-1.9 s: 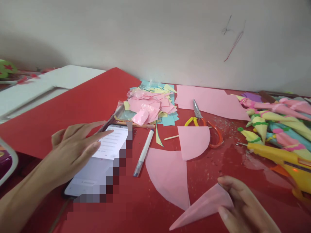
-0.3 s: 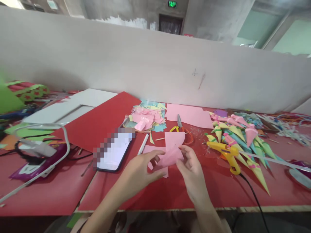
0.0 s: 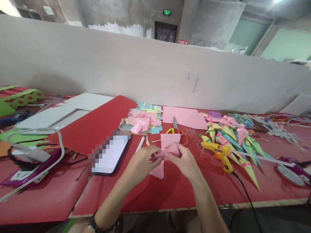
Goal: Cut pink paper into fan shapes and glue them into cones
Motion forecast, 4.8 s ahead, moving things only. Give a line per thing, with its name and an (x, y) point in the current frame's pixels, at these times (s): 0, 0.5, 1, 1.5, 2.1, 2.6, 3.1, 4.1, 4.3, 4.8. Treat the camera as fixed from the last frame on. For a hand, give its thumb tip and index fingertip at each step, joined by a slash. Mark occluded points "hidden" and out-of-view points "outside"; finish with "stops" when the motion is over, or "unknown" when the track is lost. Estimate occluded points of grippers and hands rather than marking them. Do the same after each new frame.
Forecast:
pink paper fan, rolled into a cone shape: (169, 152) (162, 154) (164, 153) (164, 156) (164, 157) (162, 157) (164, 154) (156, 163) (156, 159) (155, 148)
left hand: (162, 156)/(156, 164) (157, 153)/(156, 158) (152, 147)/(154, 159) (160, 160)/(151, 170) (161, 161)/(150, 169) (161, 161)/(149, 168) (160, 161)/(148, 173) (159, 169)/(147, 176) (159, 164)/(148, 175) (153, 153)/(153, 160)
right hand: (167, 154)/(166, 149) (167, 152)/(173, 160) (172, 149)/(174, 156) (171, 150)/(174, 158) (169, 149)/(175, 159) (166, 152)/(172, 161) (169, 148)/(173, 158) (161, 159)/(168, 168) (160, 161)/(158, 153) (159, 161)/(161, 139)

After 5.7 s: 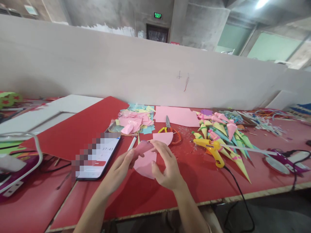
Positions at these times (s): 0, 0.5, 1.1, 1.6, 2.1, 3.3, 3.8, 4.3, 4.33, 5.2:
pink paper fan, rolled into a cone shape: (143, 148) (145, 153) (146, 159) (143, 160) (144, 161) (144, 162) (138, 156) (144, 153) stops
left hand: (136, 150)/(143, 157) (138, 155)/(143, 156) (144, 161)/(142, 165) (129, 149)/(135, 150) (133, 148)/(139, 151) (136, 150)/(145, 149) (141, 151)/(146, 146) (147, 157)/(149, 149) (147, 157)/(149, 149) (146, 154)/(145, 149)
right hand: (154, 163)/(150, 142) (154, 163)/(148, 156) (144, 180)/(141, 147) (142, 181)/(144, 143) (138, 186)/(141, 148) (134, 189)/(137, 149) (134, 181)/(131, 154) (146, 162)/(138, 150) (146, 160)/(138, 150) (148, 160)/(144, 159)

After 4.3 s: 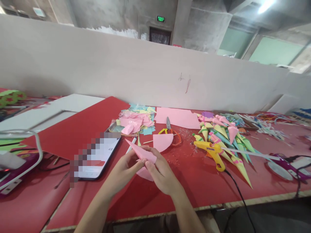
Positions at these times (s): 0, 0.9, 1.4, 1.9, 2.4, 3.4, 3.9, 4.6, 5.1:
pink paper fan, rolled into a cone shape: (143, 153) (142, 153) (140, 153) (140, 153) (144, 153) (141, 155) (132, 153) (139, 160) (137, 162)
flat pink paper quarter circle: (162, 142) (162, 142) (162, 142) (162, 142) (162, 142) (162, 142) (162, 142) (162, 142) (157, 147)
left hand: (147, 159)/(149, 150) (145, 155)/(145, 150) (145, 158)/(145, 146) (147, 160)/(141, 136) (146, 162)/(148, 148) (140, 157)/(137, 138) (137, 150)/(143, 147) (146, 160)/(147, 167) (145, 165)/(148, 164)
right hand: (146, 161)/(138, 151) (148, 162)/(143, 160) (149, 160)/(146, 163) (149, 159)/(148, 164) (148, 162)/(153, 147) (150, 166)/(151, 160) (152, 163)/(149, 163) (167, 140)/(170, 132) (161, 138)/(157, 135)

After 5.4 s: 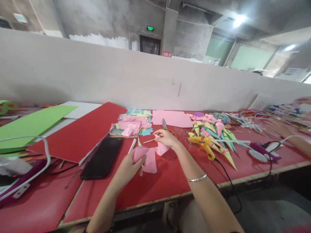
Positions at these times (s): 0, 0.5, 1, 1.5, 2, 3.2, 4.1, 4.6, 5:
pink paper fan, rolled into a cone shape: (139, 154) (138, 152) (140, 152) (140, 147) (130, 132) (122, 138) (120, 137) (126, 141) (127, 143)
scissors with yellow and red handles: (165, 127) (165, 132) (168, 135) (172, 141) hidden (163, 159) (163, 159) (162, 160) (162, 162)
left hand: (147, 157)/(146, 160) (143, 152)/(142, 154) (144, 154)/(142, 159) (142, 147)/(142, 157) (134, 133)/(127, 143) (127, 139)/(124, 148) (126, 139)/(121, 151) (134, 142)/(128, 155) (129, 140)/(121, 156)
right hand: (156, 139)/(154, 135) (162, 140)/(163, 136) unknown

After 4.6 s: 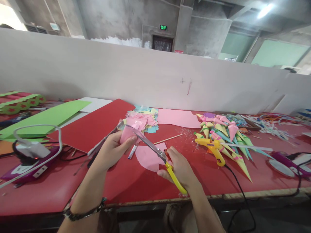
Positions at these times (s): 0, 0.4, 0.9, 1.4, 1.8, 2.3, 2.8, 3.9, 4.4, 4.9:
pink paper fan, rolled into a cone shape: (128, 135) (129, 137) (131, 137) (133, 140) (134, 143) (134, 139) (151, 149) (155, 157) (158, 150) (153, 152)
scissors with yellow and red handles: (164, 157) (164, 159) (165, 158) (163, 161) (163, 158) (173, 146) (170, 150) stops
thin pink paper strip: hidden hidden hidden hidden (123, 144) (123, 134) (142, 142) (146, 134) (146, 120) hidden
left hand: (136, 137)/(130, 149) (131, 134)/(123, 149) (134, 136)/(125, 151) (134, 141)/(129, 156) (137, 141)/(132, 156) (137, 135)/(133, 151) (155, 146)/(150, 154) (148, 129)/(147, 140) (154, 122)/(154, 121) (148, 149)/(136, 159)
right hand: (160, 168)/(166, 162) (159, 171)/(166, 164) (159, 169)/(166, 161) (158, 167)/(166, 165) (161, 164)/(167, 163) (174, 150)/(178, 151) (156, 155)/(155, 154) (163, 159)/(168, 161) (163, 153)/(164, 158) (166, 148)/(168, 158)

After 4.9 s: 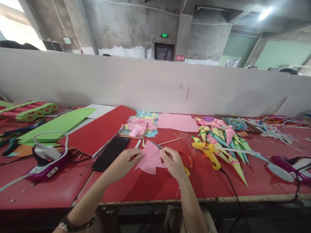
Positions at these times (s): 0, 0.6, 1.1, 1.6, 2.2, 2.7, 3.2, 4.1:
pink paper fan, rolled into a cone shape: (150, 155) (114, 154) (113, 151) stops
scissors with yellow and red handles: (181, 162) (181, 162) (181, 162) (181, 162) (181, 162) (181, 162) (159, 143) (160, 125)
left hand: (145, 153)/(134, 162) (108, 157)/(104, 149) (129, 164)/(130, 151) (155, 166)/(156, 152) (156, 164)/(156, 150) (155, 163)/(154, 149) (153, 164)/(155, 153) (152, 161)/(153, 148)
right hand: (161, 152)/(163, 161) (168, 165)/(167, 166) (175, 175)/(172, 164) (173, 175)/(174, 164) (173, 174)/(174, 160) (175, 173)/(173, 160) (167, 161)/(170, 150) (162, 141)/(163, 136)

